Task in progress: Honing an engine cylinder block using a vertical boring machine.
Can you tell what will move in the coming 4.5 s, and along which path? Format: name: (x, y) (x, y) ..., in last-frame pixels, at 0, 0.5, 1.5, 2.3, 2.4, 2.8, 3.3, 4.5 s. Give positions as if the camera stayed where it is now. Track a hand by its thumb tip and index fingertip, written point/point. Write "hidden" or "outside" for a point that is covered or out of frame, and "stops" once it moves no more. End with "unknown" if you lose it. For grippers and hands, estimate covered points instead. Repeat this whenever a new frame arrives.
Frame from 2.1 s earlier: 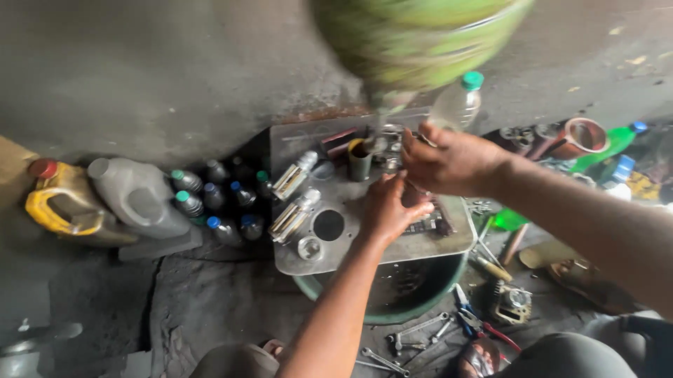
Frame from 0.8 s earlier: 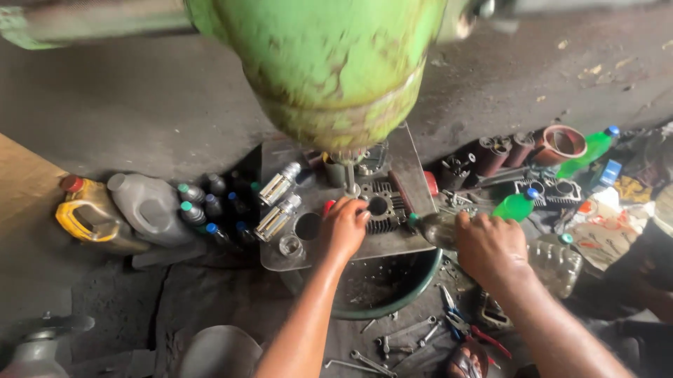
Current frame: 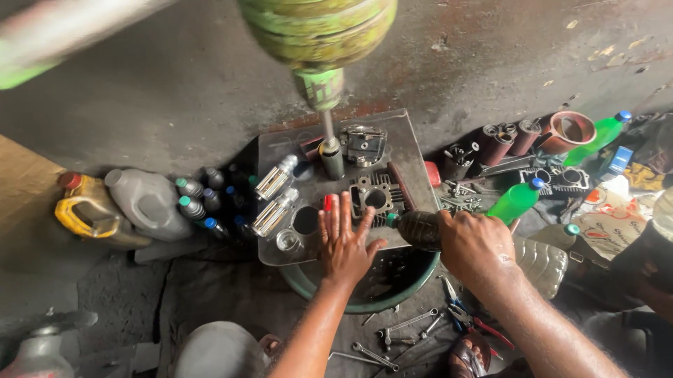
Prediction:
clear plastic bottle with teal cap: (433, 230) (431, 226) (434, 223) (417, 230) (422, 226) (434, 220) (438, 219) (445, 219)
small silver piston: (288, 242) (288, 242) (288, 242) (346, 224) (355, 216) (366, 204) (370, 201) hidden
left hand: (384, 240)/(367, 205) (383, 223)/(355, 199) (352, 196)/(363, 184) (355, 235)/(347, 205) (366, 230)/(363, 202) (368, 221)/(375, 195) (369, 197)/(368, 190) (389, 211)/(381, 205)
right hand: (454, 237)/(451, 225) (451, 231)/(450, 225) (451, 238)/(451, 216) (443, 236)/(434, 221) (445, 231)/(440, 219) (459, 230)/(455, 215) (466, 231)/(459, 216) (469, 233)/(463, 216)

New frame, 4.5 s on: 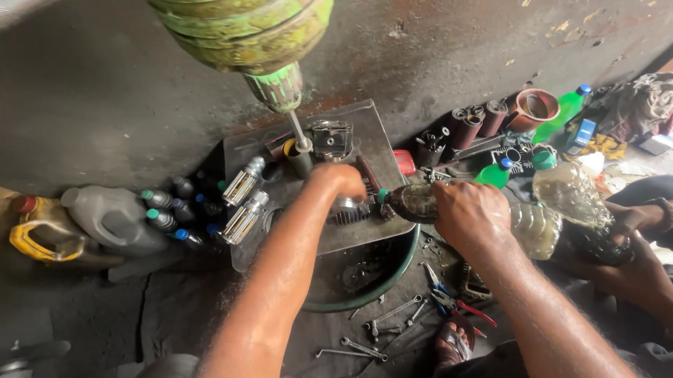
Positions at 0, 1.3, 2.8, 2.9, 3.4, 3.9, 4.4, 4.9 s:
clear plastic bottle with teal cap: (425, 204) (413, 173) (367, 117) (373, 123) stops
dark reddish-brown rod: (371, 181) (371, 181) (371, 181) (371, 181) (369, 185) (367, 189) (365, 193) (275, 210)
left hand: (371, 199)/(363, 194) (357, 205)/(348, 202) (365, 247)/(357, 229) (362, 237)/(357, 222) (352, 191)/(344, 191) (361, 201)/(348, 187) (361, 211)/(347, 193) (355, 202)/(352, 185)
right hand: (448, 216)/(442, 200) (424, 203)/(436, 162) (383, 150)/(407, 122) (388, 169)/(411, 150) (371, 197)/(376, 191) (372, 201)/(382, 186) (414, 230)/(418, 215) (389, 202)/(394, 191)

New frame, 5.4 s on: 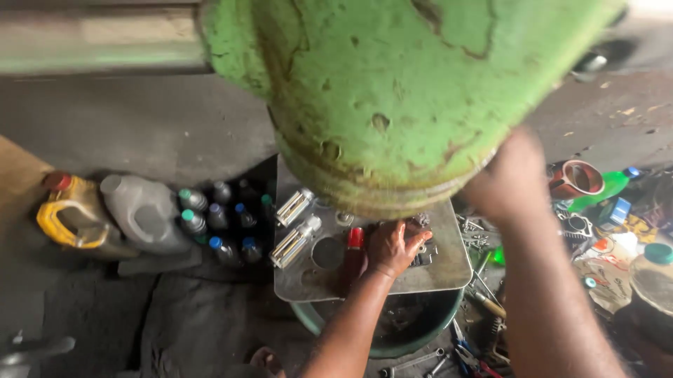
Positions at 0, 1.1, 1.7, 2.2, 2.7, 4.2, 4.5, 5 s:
small silver piston: hidden hidden (467, 296) (406, 320) (328, 273) (323, 282) stops
dark reddish-brown rod: hidden (408, 240) (432, 267) (451, 289) (445, 256) hidden hidden hidden
silver cylindrical honing head: (294, 242) (294, 242) (294, 242) (294, 242) (294, 242) (416, 274) (418, 280) (416, 279)
left hand: (430, 237)/(409, 219) (378, 279)/(379, 284) (353, 248)/(352, 243) (401, 300)/(398, 295) (341, 279)/(321, 258) (397, 270)/(404, 256) (402, 276)/(405, 259) (413, 278)/(399, 251)
right hand: (442, 171)/(447, 157) (418, 209)/(422, 196) (439, 292)/(445, 271) (495, 317)/(480, 293) (443, 279)/(454, 231) (420, 290)/(417, 262) (431, 291)/(427, 264) (420, 294)/(423, 276)

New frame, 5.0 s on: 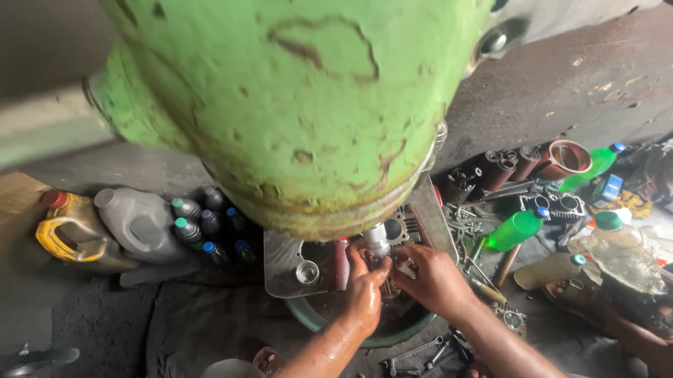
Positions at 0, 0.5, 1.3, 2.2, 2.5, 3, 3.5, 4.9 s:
left hand: (388, 262)/(375, 238) (356, 240)/(372, 240) (359, 239)/(381, 241) (364, 233)/(387, 234) (364, 237)/(374, 228) (365, 235)/(379, 238) (379, 242)/(381, 235) (407, 228)/(396, 191)
right hand: (395, 277)/(397, 260) (409, 268)/(411, 257) (400, 279)/(404, 268) (421, 258)/(417, 229) (399, 270)/(401, 242) (396, 273)/(405, 244) (389, 275)/(411, 252) (382, 196)/(379, 178)

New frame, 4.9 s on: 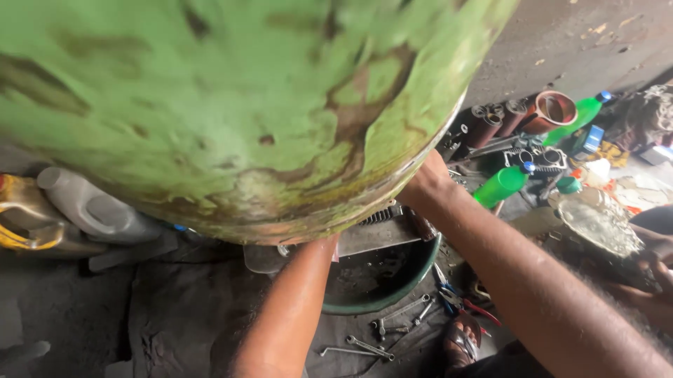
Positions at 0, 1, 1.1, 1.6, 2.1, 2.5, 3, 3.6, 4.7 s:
silver cylindrical honing head: hidden (381, 190) (381, 190) (379, 193) (380, 191) (380, 190) (381, 189) hidden (397, 203)
large green honing drill: (247, 94) (247, 94) (247, 94) (247, 94) (247, 94) (247, 94) (247, 94) (247, 94) (476, 7)
left hand: (401, 203)/(389, 165) (402, 202)/(388, 173) (402, 202)/(390, 175) (404, 206)/(388, 173) (402, 200)/(385, 165) (404, 214)/(386, 164) (400, 212)/(395, 176) (371, 194)/(371, 156) (447, 162)/(437, 102)
right hand: (373, 171)/(370, 151) (386, 185)/(379, 180) (384, 184)/(368, 180) (380, 184)/(373, 182) (372, 182)/(364, 151) (377, 186)/(377, 167) (378, 184)/(401, 176) (393, 200)/(386, 183) (628, 62)/(621, 7)

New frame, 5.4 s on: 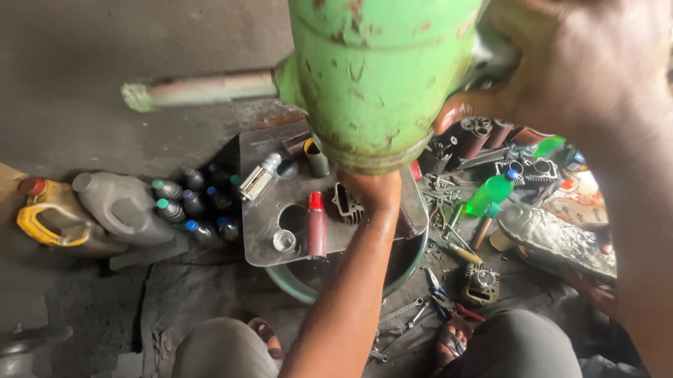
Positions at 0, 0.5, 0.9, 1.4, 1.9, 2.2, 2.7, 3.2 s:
silver cylindrical honing head: (368, 200) (369, 195) (370, 188) (366, 188) (364, 189) (365, 187) stops
large green honing drill: (379, 73) (409, 56) (397, 55) (394, 56) (389, 67) (385, 70) (388, 76) (384, 82)
left hand: (394, 134)/(377, 121) (371, 138)/(334, 92) (299, 72)/(296, 60) (287, 61)/(282, 48) (293, 74)/(286, 60) (296, 82)/(286, 68) (299, 88)/(290, 74) (306, 96)/(291, 80)
right hand: (452, 120)/(490, 25) (467, 103)/(499, 27) unknown

